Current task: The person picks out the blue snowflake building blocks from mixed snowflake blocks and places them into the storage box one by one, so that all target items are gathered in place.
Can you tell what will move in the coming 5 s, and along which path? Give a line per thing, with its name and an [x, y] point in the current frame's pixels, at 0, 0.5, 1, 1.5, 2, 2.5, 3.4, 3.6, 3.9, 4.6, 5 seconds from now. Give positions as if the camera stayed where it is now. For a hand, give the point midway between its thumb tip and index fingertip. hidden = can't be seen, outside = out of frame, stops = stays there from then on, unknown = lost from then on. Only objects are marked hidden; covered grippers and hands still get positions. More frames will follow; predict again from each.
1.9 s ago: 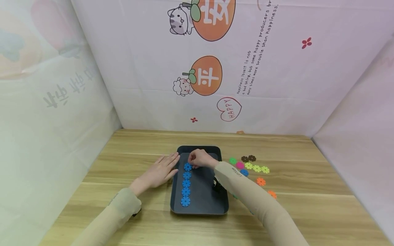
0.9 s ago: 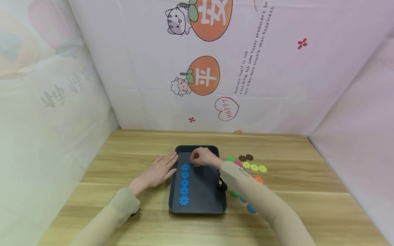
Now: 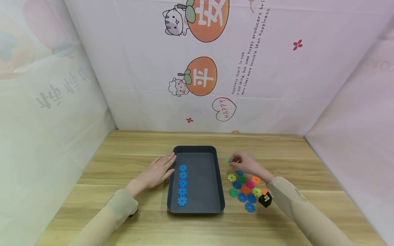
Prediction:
blue snowflake block: [239, 172] [239, 172] [239, 170] [239, 171] [238, 170] [224, 173] [200, 193] [199, 197] [198, 199] stops
right hand: [233, 164] [245, 169] [244, 172] [245, 171] [243, 167] [230, 170] [206, 189] [205, 192] [204, 195] [216, 184] [243, 184]

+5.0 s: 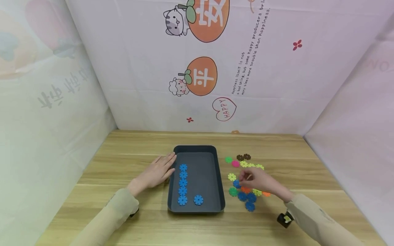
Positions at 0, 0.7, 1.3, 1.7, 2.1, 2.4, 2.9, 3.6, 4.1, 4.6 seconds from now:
blue snowflake block: [251, 197] [251, 197] [252, 196] [250, 195] [237, 184] [218, 181] [202, 187] [199, 191] stops
right hand: [243, 184] [257, 199] [257, 199] [256, 192] [243, 182] [225, 178] [208, 183] [205, 186] [204, 186] [218, 179]

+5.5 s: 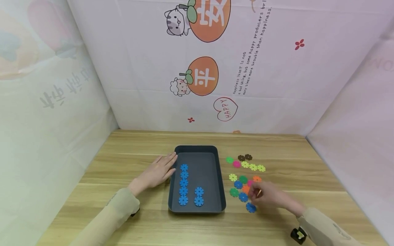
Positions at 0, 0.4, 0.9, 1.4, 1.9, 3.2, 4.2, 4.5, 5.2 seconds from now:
blue snowflake block: [251, 208] [250, 206] [250, 206] [251, 205] [244, 196] [201, 181] stops
right hand: [255, 202] [255, 207] [255, 208] [256, 207] [249, 188] [205, 178] [205, 177] [213, 174] [244, 190]

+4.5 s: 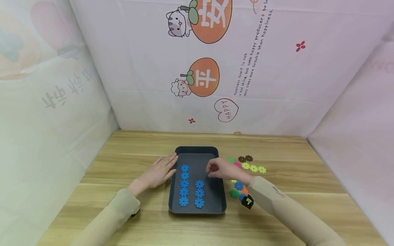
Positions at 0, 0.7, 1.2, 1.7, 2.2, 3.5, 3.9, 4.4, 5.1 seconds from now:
blue snowflake block: [242, 197] [242, 197] [243, 198] [243, 199] [244, 199] [205, 173] [200, 174] stops
right hand: [213, 174] [244, 191] [248, 199] [247, 201] [248, 198] [211, 170] [207, 171] [206, 172] [212, 168]

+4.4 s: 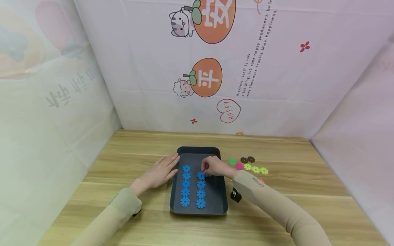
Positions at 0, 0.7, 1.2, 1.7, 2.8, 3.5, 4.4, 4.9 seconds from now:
blue snowflake block: [240, 187] [240, 187] [240, 187] [240, 187] [239, 184] [222, 167] [203, 168] [201, 169]
right hand: [208, 173] [214, 169] [235, 173] [245, 185] [244, 183] [228, 164] [209, 166] [208, 167]

